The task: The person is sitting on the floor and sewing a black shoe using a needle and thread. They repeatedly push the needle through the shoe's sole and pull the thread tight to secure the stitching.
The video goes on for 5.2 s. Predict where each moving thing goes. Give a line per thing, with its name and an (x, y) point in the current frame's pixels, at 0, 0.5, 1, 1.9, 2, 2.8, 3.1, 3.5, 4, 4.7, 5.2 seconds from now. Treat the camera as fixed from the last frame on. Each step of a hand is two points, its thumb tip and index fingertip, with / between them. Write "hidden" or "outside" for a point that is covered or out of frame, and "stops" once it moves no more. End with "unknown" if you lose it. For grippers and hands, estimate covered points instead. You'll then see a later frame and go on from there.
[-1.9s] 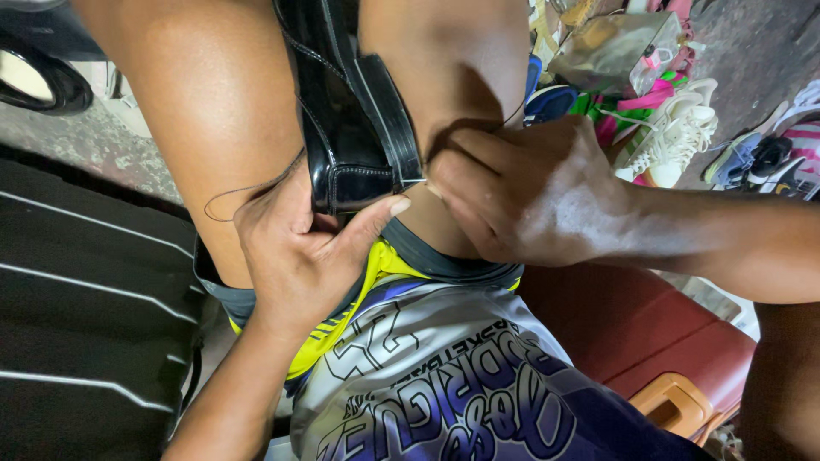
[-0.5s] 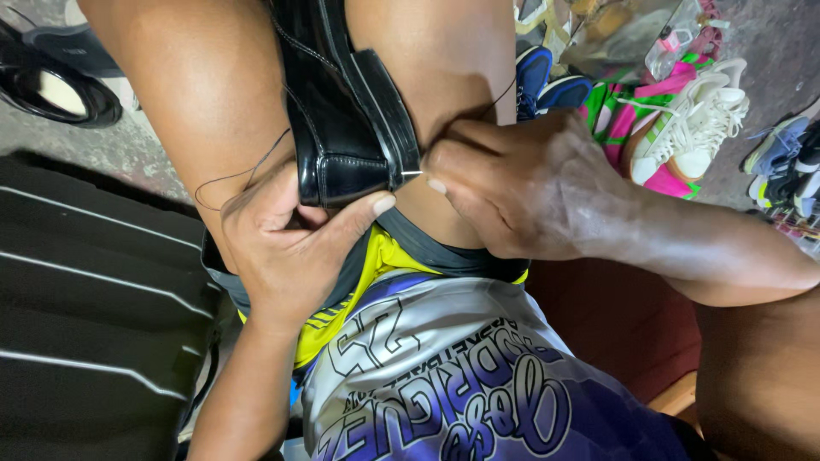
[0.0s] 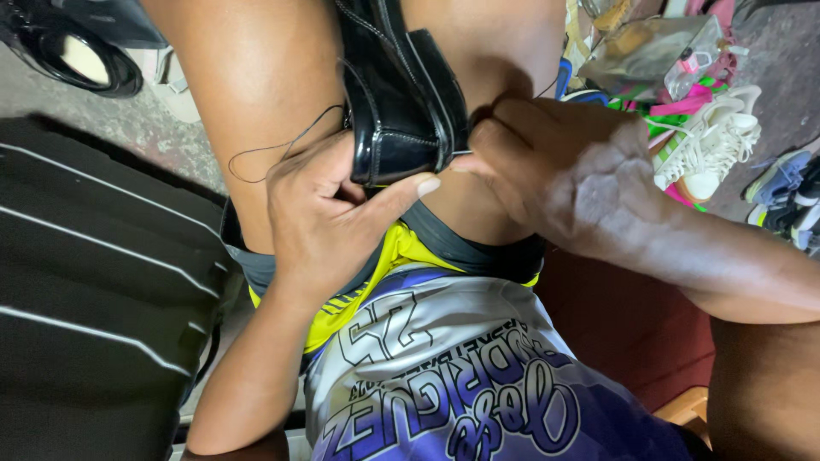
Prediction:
black leather shoe: (395, 77) (392, 79) (397, 81) (377, 83) (371, 79) (411, 64) (397, 64) (404, 70) (396, 78) (400, 83) (392, 71)
stitching awl with yellowish handle: (468, 152) (475, 148) (515, 155) (440, 160) (435, 158) (527, 143) (542, 149) (519, 152) (504, 154) (496, 159) (497, 145)
black thread: (263, 150) (264, 161) (266, 155) (268, 153) (264, 153) (180, 155) (217, 152) (256, 149) (231, 169) (232, 153) (230, 157)
left hand: (428, 176)/(402, 152) (431, 180)/(410, 150) (428, 182)/(408, 155) (421, 175)/(392, 163) (414, 177)/(382, 161) (418, 160)/(419, 148) (259, 139)/(282, 163) (378, 131)/(376, 153) (385, 160)/(383, 177) (370, 181)/(392, 177) (381, 161)/(390, 160)
right hand: (465, 166)/(492, 147) (459, 167)/(514, 151) (488, 168)/(503, 147) (456, 168)/(462, 156) (458, 163)/(465, 152) (509, 145)/(528, 134) (506, 148)/(523, 140) (493, 156)/(505, 147) (488, 162)/(499, 152) (485, 184)/(523, 151) (457, 181)/(540, 139)

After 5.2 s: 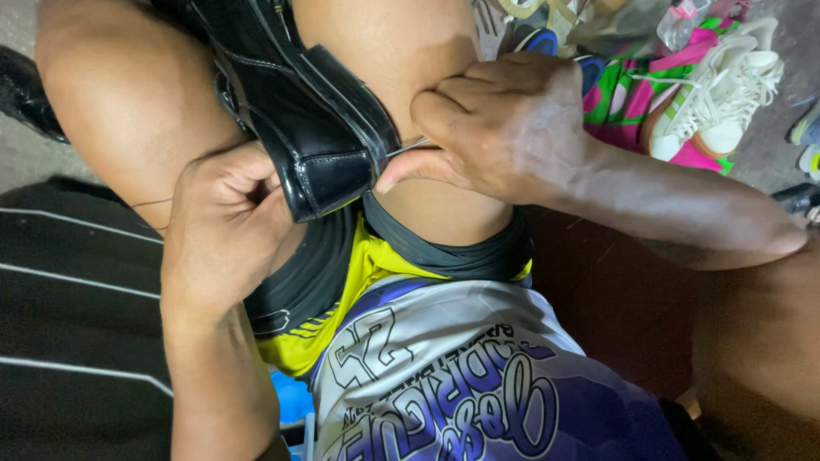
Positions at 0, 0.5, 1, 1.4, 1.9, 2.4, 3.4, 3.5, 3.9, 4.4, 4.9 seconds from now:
black leather shoe: (290, 92) (284, 94) (287, 98) (289, 100) (271, 97) (271, 97) (271, 97) (271, 97) (266, 95) (283, 104) (277, 107)
stitching awl with yellowish handle: (418, 143) (408, 142) (396, 153) (418, 137) (446, 149) (427, 148) (422, 175) (427, 174) (449, 170) (482, 164) (404, 174)
black thread: (151, 202) (141, 202) (139, 206) (148, 205) (396, 155) (411, 129) (379, 152) (409, 124) (412, 111) (403, 170) (200, 224)
left hand: (311, 178)/(319, 176) (294, 181)/(300, 192) (301, 184)/(307, 187) (307, 175)/(312, 184) (203, 199)/(202, 172) (392, 165)/(367, 157) (425, 219)/(324, 85) (428, 221)/(322, 85) (424, 231)/(313, 100) (253, 212)/(242, 181) (75, 255)/(77, 318)
right hand: (390, 185)/(457, 130) (387, 185)/(445, 128) (390, 178)/(441, 143) (398, 175)/(471, 128) (433, 173)/(488, 139) (413, 185)/(452, 141) (415, 172)/(423, 145) (470, 132)/(474, 102) (553, 103)/(542, 70) (495, 157)/(460, 87) (332, 206)/(332, 137)

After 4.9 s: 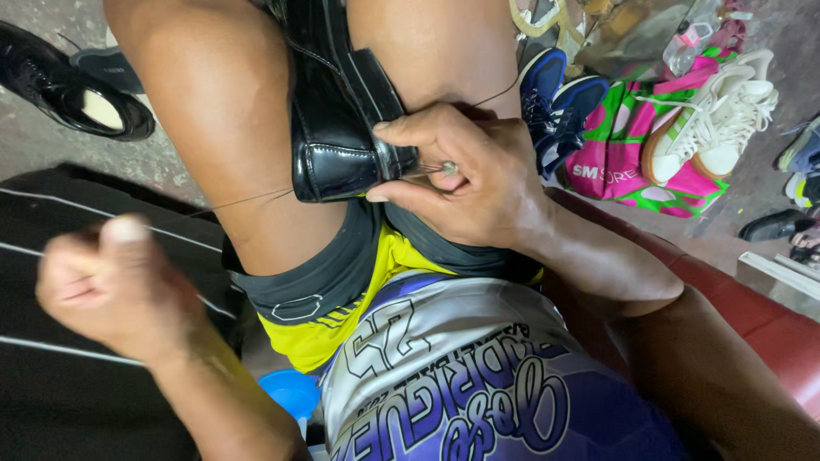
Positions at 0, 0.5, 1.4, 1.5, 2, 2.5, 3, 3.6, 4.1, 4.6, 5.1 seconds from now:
black leather shoe: (336, 92) (356, 87) (394, 71) (386, 74) (360, 91) (346, 93) (348, 94) (342, 116) (361, 94) (356, 106) (355, 108)
stitching awl with yellowish handle: (446, 168) (480, 156) (544, 146) (537, 147) (500, 162) (488, 159) (535, 135) (462, 151) (555, 104) (483, 176) (460, 181)
black thread: (243, 201) (217, 162) (510, 139) (507, 134) (464, 133) (453, 161) (513, 74) hidden hidden (496, 91) (496, 91)
left hand: (119, 222)/(110, 285) (330, 174)/(315, 171) (161, 190)/(162, 173) (325, 186)/(329, 156) (386, 162)/(388, 171) (339, 176)/(324, 185) (382, 171)/(389, 171) (369, 192)/(374, 186) (389, 183)/(378, 156) (393, 199)/(377, 180) (396, 198)/(381, 172)
right hand: (371, 195)/(383, 126) (406, 187)/(427, 110) (474, 175)/(502, 104) (465, 171)/(491, 97) (460, 215)/(480, 68) (453, 177)/(478, 156) (504, 141)/(504, 157) (403, 139)/(438, 152) (612, 73)/(524, 79) (504, 176)/(485, 158) (497, 183)/(459, 166)

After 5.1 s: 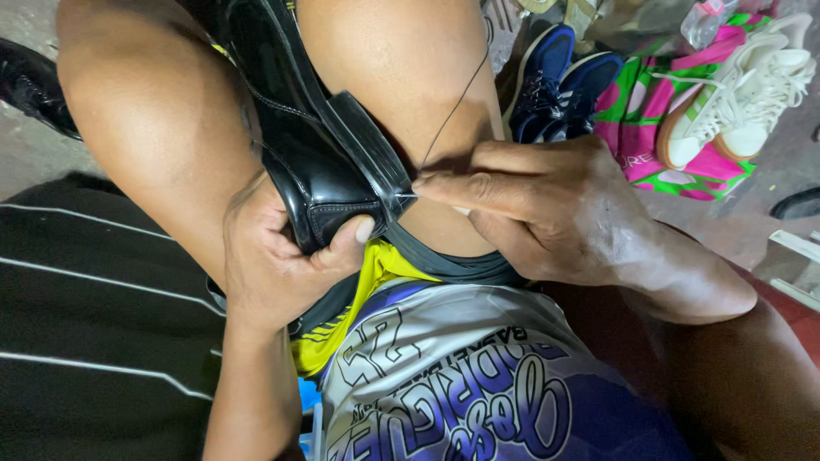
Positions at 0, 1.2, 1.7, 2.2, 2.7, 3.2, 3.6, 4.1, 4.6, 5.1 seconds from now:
black leather shoe: (310, 131) (308, 131) (309, 131) (308, 145) stops
stitching awl with yellowish handle: (429, 197) (392, 196) (388, 198) (430, 196) (447, 190) (444, 192) (445, 185) (464, 181) (463, 183) (455, 191)
black thread: (446, 120) (446, 120) (446, 120) (446, 120) (446, 120) (446, 120) (446, 120) (446, 120) (475, 97) (482, 93)
left hand: (367, 217)/(348, 192) (387, 230)/(340, 166) (389, 227)/(348, 182) (404, 235)/(344, 184) (387, 236)/(357, 207) (389, 239)/(359, 211) (377, 237)/(345, 214) (111, 292)/(101, 284) (291, 241)/(287, 241) (315, 216)/(326, 213)
right hand: (470, 196)/(426, 183) (441, 196)/(409, 182) (408, 197)/(420, 188) (404, 205)/(417, 188) (413, 207)/(438, 190) (410, 209)/(433, 192) (414, 204)/(439, 190) (425, 196)/(446, 190) (423, 201)/(443, 191) (441, 209)/(443, 197)

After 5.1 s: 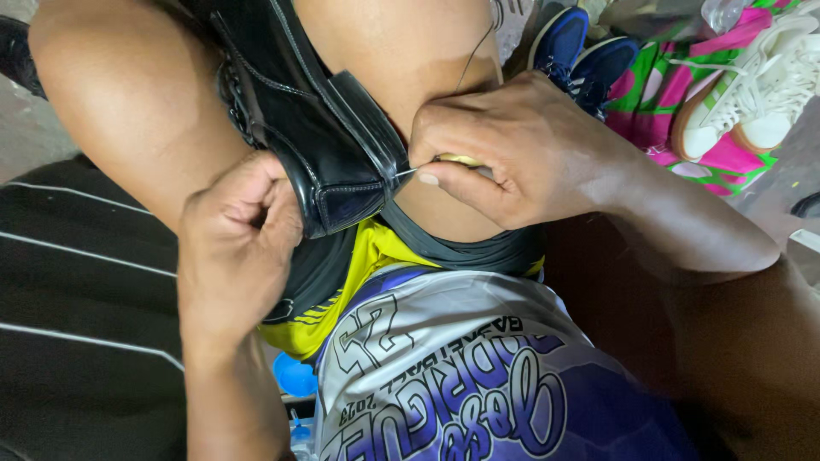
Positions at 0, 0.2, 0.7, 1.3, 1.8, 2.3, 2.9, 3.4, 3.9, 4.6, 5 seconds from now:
black leather shoe: (300, 113) (303, 115) (306, 113) (305, 121) (292, 125) (284, 121) (286, 121) (302, 113) stops
stitching awl with yellowish handle: (446, 159) (430, 162) (403, 169) (411, 175) (393, 180) (379, 180) (378, 177) (397, 170) (397, 171) (388, 171) (380, 172)
black thread: (474, 54) (470, 55) (459, 62) (441, 81) (433, 81) (424, 86) (421, 77) (436, 63) (432, 63) (426, 80) (419, 87)
left hand: (304, 185)/(315, 183) (317, 196)/(327, 193) (337, 187)/(339, 186) (307, 199)/(309, 208) (312, 200)/(315, 199) (311, 193)/(313, 192) (288, 198)/(280, 204) (301, 191)/(297, 200) (286, 188)/(302, 174) (312, 193)/(312, 197) (313, 185)/(304, 204)
right hand: (431, 178)/(433, 165) (425, 179)/(432, 164) (400, 174)/(415, 161) (421, 183)/(432, 166) (412, 179)/(424, 179) (402, 172)/(404, 172) (425, 179)/(402, 163) (413, 175)/(417, 161) (409, 180)/(409, 163) (404, 185)/(405, 167) (424, 178)/(407, 165)

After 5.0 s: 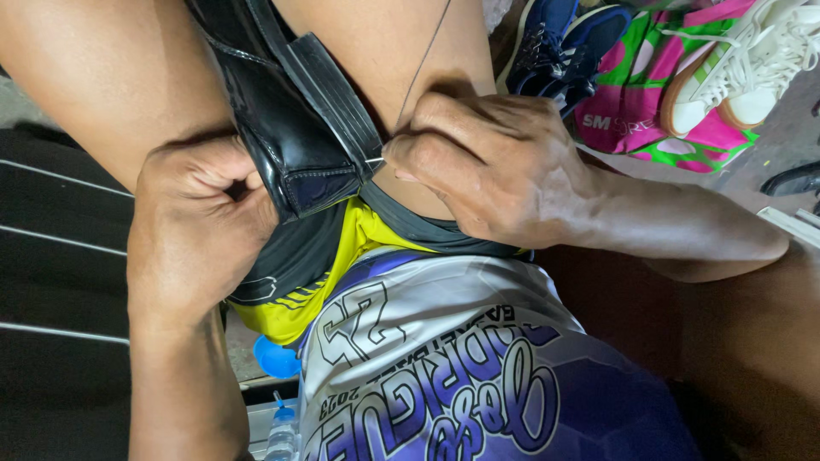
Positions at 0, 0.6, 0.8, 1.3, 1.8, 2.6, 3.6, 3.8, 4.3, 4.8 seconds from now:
black leather shoe: (282, 87) (294, 89) (293, 92) (290, 76) (251, 104) (251, 104) (243, 96) (244, 93) (291, 83) (307, 81)
stitching awl with yellowish handle: (379, 159) (386, 159) (394, 156) (450, 106) (481, 107) (454, 152) (454, 176) (454, 179) (434, 152) (434, 156)
black thread: (423, 61) (431, 58) (427, 61) (414, 65) (399, 131) (389, 167) (435, 90) (422, 124) (405, 159) (209, 197)
left hand: (301, 171)/(291, 192) (306, 178)/(306, 179) (315, 180)/(321, 176) (304, 169)/(312, 167) (181, 189)/(161, 159) (296, 224)/(271, 156) (443, 245)/(294, 92) (439, 243)/(295, 104) (280, 183)/(290, 164) (82, 204)/(80, 278)
right hand: (428, 166)/(410, 152) (400, 168)/(411, 147) (397, 173)/(418, 142) (412, 161)/(485, 115) (443, 145)/(519, 107) (410, 172)/(424, 154) outside (493, 166)/(460, 135) (387, 227)/(367, 105) (361, 192)/(353, 112)

